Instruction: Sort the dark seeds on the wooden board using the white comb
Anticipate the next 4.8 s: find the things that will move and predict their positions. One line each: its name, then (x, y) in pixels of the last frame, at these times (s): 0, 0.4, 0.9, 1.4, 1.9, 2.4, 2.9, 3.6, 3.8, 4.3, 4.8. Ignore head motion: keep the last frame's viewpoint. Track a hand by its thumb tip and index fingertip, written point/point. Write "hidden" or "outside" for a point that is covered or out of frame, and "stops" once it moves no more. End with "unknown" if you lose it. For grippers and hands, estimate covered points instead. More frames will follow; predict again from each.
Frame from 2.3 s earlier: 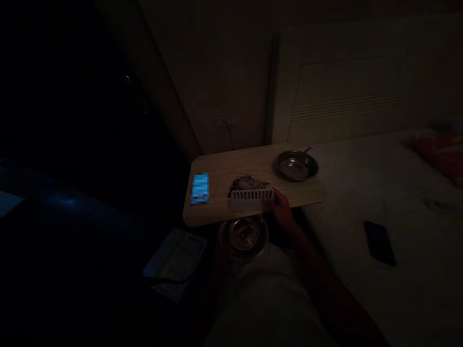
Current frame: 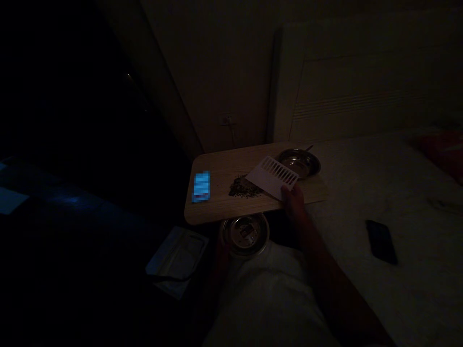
white slotted plastic comb: (272, 178) (268, 181) (269, 181) (269, 181) (267, 182) (267, 181) (268, 182) (274, 179) (271, 180) (248, 180) (242, 190)
right hand: (282, 186)/(285, 182) (280, 188)/(280, 182) (279, 188)/(281, 183) (280, 189)/(281, 183) (279, 189)/(280, 183) (279, 189)/(280, 184) (279, 189)/(280, 184) (284, 188)/(285, 182) (283, 187)/(283, 182) (261, 185)/(258, 182) (248, 198)/(250, 190)

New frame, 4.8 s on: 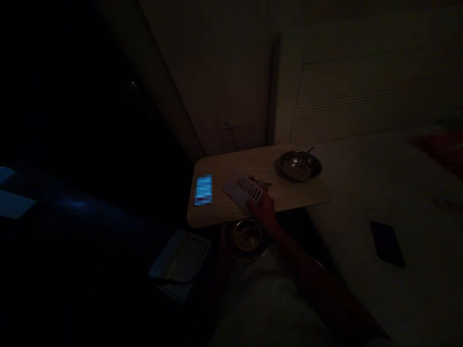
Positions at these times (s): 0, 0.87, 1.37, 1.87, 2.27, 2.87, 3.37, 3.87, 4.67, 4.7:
white slotted plastic comb: (244, 193) (258, 195) (264, 190) (262, 192) (259, 194) (256, 197) (252, 204) (272, 188) (267, 190) (268, 190)
right hand: (250, 200)/(252, 192) (263, 203)/(264, 196) (274, 196)/(274, 193) (274, 198)/(274, 194) (271, 200)/(271, 195) (265, 200)/(265, 194) (265, 205)/(263, 199) (282, 194)/(284, 189) (277, 194)/(278, 188) (277, 194)/(278, 188)

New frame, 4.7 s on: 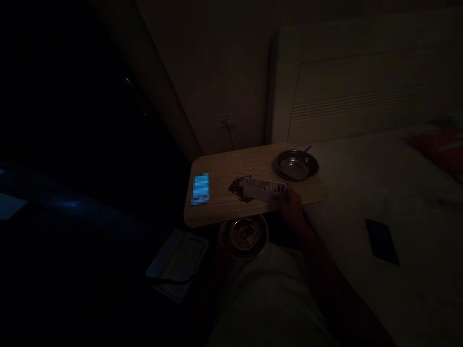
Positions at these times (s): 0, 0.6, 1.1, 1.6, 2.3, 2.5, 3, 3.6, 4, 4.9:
white slotted plastic comb: (265, 190) (262, 194) (261, 196) (262, 198) (268, 196) stops
right hand: (274, 193)/(275, 188) (273, 196)/(273, 191) (274, 199)/(273, 191) (275, 200)/(274, 192) (280, 199)/(280, 192) stops

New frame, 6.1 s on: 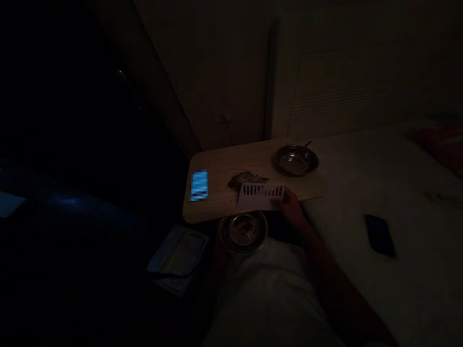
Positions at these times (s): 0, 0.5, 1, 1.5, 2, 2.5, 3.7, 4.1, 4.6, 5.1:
white slotted plastic comb: (261, 197) (271, 187) (270, 189) (267, 191) (267, 192) (268, 195) (267, 191) (265, 192) (266, 192) (262, 186)
right hand: (273, 199)/(273, 192) (281, 192)/(283, 186) (280, 193)/(282, 187) (278, 195)/(279, 188) (279, 196)/(279, 188) (280, 197)/(280, 190) (278, 196)/(278, 189) (276, 197)/(276, 190) (277, 196)/(278, 190) (272, 191)/(274, 184)

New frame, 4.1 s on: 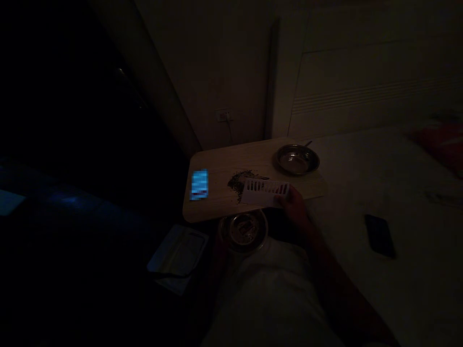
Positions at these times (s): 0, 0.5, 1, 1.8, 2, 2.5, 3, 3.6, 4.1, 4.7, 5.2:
white slotted plastic comb: (265, 192) (266, 192) (262, 186) (262, 176) (262, 177) (262, 178) (264, 177) (264, 177) (270, 173) (268, 174) (267, 175)
right hand: (276, 196)/(277, 190) (277, 196)/(278, 189) (272, 191)/(274, 184) (273, 183)/(274, 178) (273, 183)/(274, 178) (273, 183)/(273, 178) (274, 183)/(275, 177) (274, 182)/(275, 177) (278, 179)/(281, 174) (276, 182)/(279, 175) (276, 184)/(278, 177)

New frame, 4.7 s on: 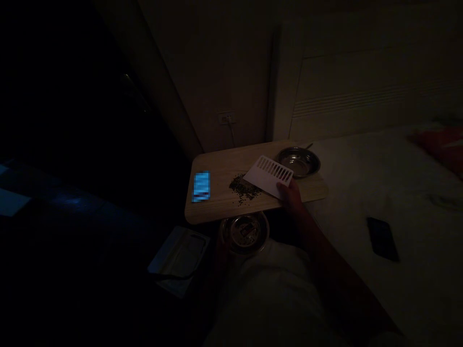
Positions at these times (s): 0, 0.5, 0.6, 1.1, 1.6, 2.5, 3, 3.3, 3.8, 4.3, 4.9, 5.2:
white slotted plastic comb: (269, 176) (268, 177) (268, 177) (267, 177) (262, 185) (260, 188) stops
right hand: (278, 184)/(280, 177) (277, 186)/(279, 179) (277, 186)/(280, 179) (277, 185)/(278, 180) (269, 190)/(272, 184) (268, 192)/(270, 184) stops

